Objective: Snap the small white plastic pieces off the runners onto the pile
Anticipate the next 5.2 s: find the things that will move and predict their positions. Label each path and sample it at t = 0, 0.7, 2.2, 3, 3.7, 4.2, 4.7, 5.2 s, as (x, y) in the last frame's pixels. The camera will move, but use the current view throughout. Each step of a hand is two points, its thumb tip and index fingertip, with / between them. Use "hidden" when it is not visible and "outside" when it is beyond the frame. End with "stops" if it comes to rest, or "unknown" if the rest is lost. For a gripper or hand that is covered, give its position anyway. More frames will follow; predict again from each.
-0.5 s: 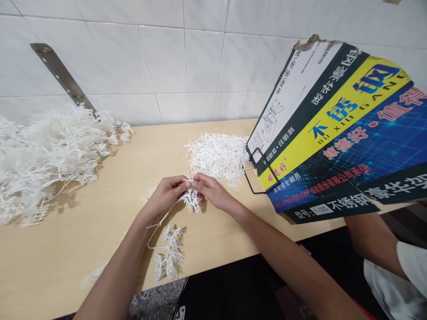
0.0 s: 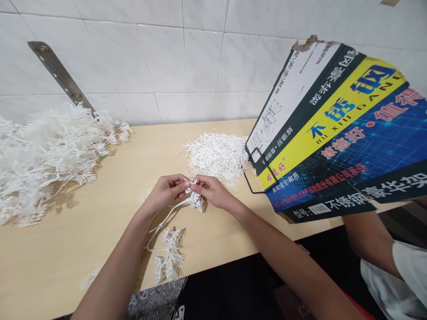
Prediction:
left hand: (193, 182)/(190, 189) (192, 178)/(190, 183) (193, 178)/(193, 183) (189, 180)/(187, 183) (190, 173)/(189, 170) (201, 190)/(201, 185) (198, 182)/(192, 189) (203, 183)/(198, 193)
right hand: (190, 187)/(194, 192) (193, 184)/(200, 196) (192, 180)/(193, 187) (196, 183)/(197, 191) (191, 182)/(189, 182) (200, 178)/(197, 180) (194, 184)/(194, 187) (203, 184)/(205, 189)

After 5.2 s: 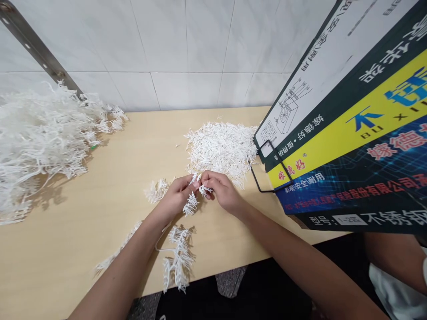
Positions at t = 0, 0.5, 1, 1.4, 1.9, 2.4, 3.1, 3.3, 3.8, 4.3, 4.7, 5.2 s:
left hand: (205, 182)/(199, 192) (200, 176)/(195, 185) (198, 176)/(194, 186) (205, 186)/(195, 193) (202, 184)/(197, 193) (203, 181)/(194, 193) (203, 182)/(196, 191) (202, 180)/(199, 187) (195, 173)/(195, 182) (210, 185)/(194, 197) (210, 192)/(197, 202) (206, 185)/(192, 198)
right hand: (205, 181)/(207, 187) (202, 178)/(195, 173) (198, 183)/(196, 186) (201, 182)/(201, 190) (212, 168)/(204, 167) (204, 181)/(206, 191) (201, 181)/(205, 194) (213, 169)/(210, 180) (198, 184)/(195, 180) (205, 177)/(202, 178) (203, 183)/(206, 189) (203, 181)/(199, 181)

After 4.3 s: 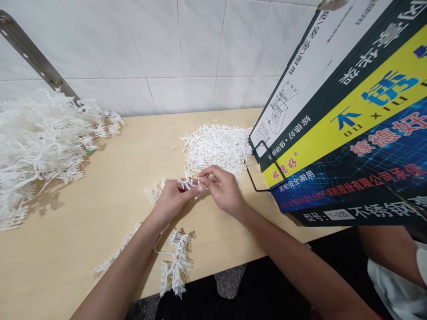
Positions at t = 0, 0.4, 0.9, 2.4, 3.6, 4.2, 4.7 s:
left hand: (205, 186)/(189, 198) (205, 193)/(193, 203) (201, 186)/(188, 200) (196, 197)/(191, 204) (198, 180)/(189, 195) (200, 185)/(196, 198) (189, 179)/(182, 180)
right hand: (200, 178)/(197, 179) (198, 184)/(201, 190) (198, 182)/(194, 182) (205, 177)/(208, 192) (209, 171)/(204, 163) (204, 177)/(209, 188) (206, 175)/(198, 169)

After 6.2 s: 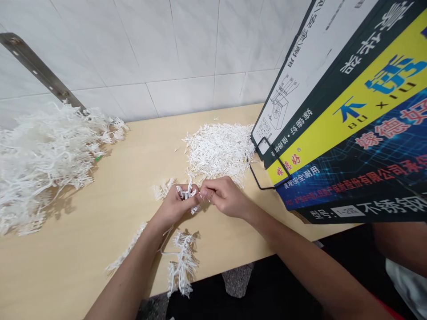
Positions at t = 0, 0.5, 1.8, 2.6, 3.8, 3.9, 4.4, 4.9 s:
left hand: (205, 198)/(194, 204) (202, 188)/(196, 195) (205, 189)/(200, 198) (202, 183)/(199, 175) (207, 188)/(201, 177) (206, 190)/(201, 178) (188, 188)/(181, 179) (199, 185)/(199, 175)
right hand: (202, 191)/(207, 201) (210, 171)/(206, 165) (198, 188)/(211, 202) (201, 183)/(200, 187) (202, 181)/(208, 192) (203, 180)/(209, 193) (215, 172)/(219, 177) (201, 185)/(202, 195)

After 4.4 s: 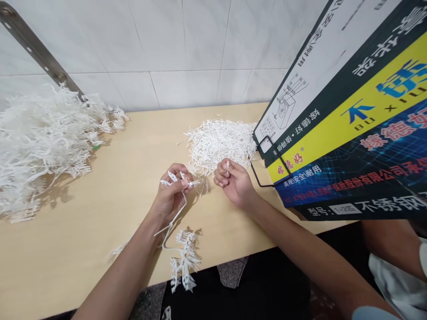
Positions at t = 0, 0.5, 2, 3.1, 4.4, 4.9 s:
white branched plastic runner: (173, 223) (174, 221) (176, 227) (184, 215) (192, 215) (196, 220)
left hand: (193, 180)/(185, 171) (203, 178)/(202, 168) (191, 169)/(209, 170) (184, 175)/(187, 169) (207, 178)/(208, 182) (211, 185)/(209, 192)
right hand: (219, 166)/(222, 172) (205, 178)/(205, 188) (200, 187)/(197, 174) (197, 199)/(190, 196) (208, 175)/(202, 174) (210, 172)/(212, 182)

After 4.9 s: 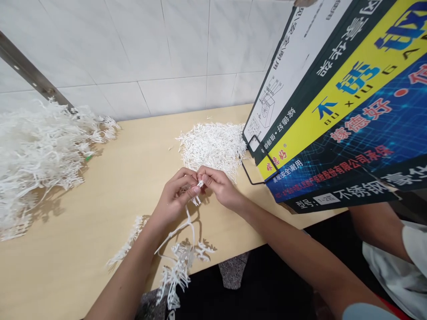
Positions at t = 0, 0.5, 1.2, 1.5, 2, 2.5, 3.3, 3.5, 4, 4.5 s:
white branched plastic runner: (187, 222) (187, 220) (184, 229) (188, 224) (186, 221) (186, 219) (187, 215) stops
left hand: (201, 187)/(200, 194) (199, 181)/(199, 184) (199, 188)/(197, 194) (198, 183)/(198, 190) (196, 179)/(194, 187) (197, 181)/(193, 189) (193, 176)/(196, 180) (201, 183)/(201, 179) (199, 181)/(195, 192) (190, 179)/(191, 188)
right hand: (200, 174)/(202, 184) (202, 173)/(197, 166) (199, 180)/(203, 189) (201, 173)/(203, 183) (205, 168)/(201, 163) (197, 186)/(195, 187) (193, 183)/(191, 187) (199, 180)/(195, 184) (201, 176)/(199, 184) (207, 164)/(200, 162)

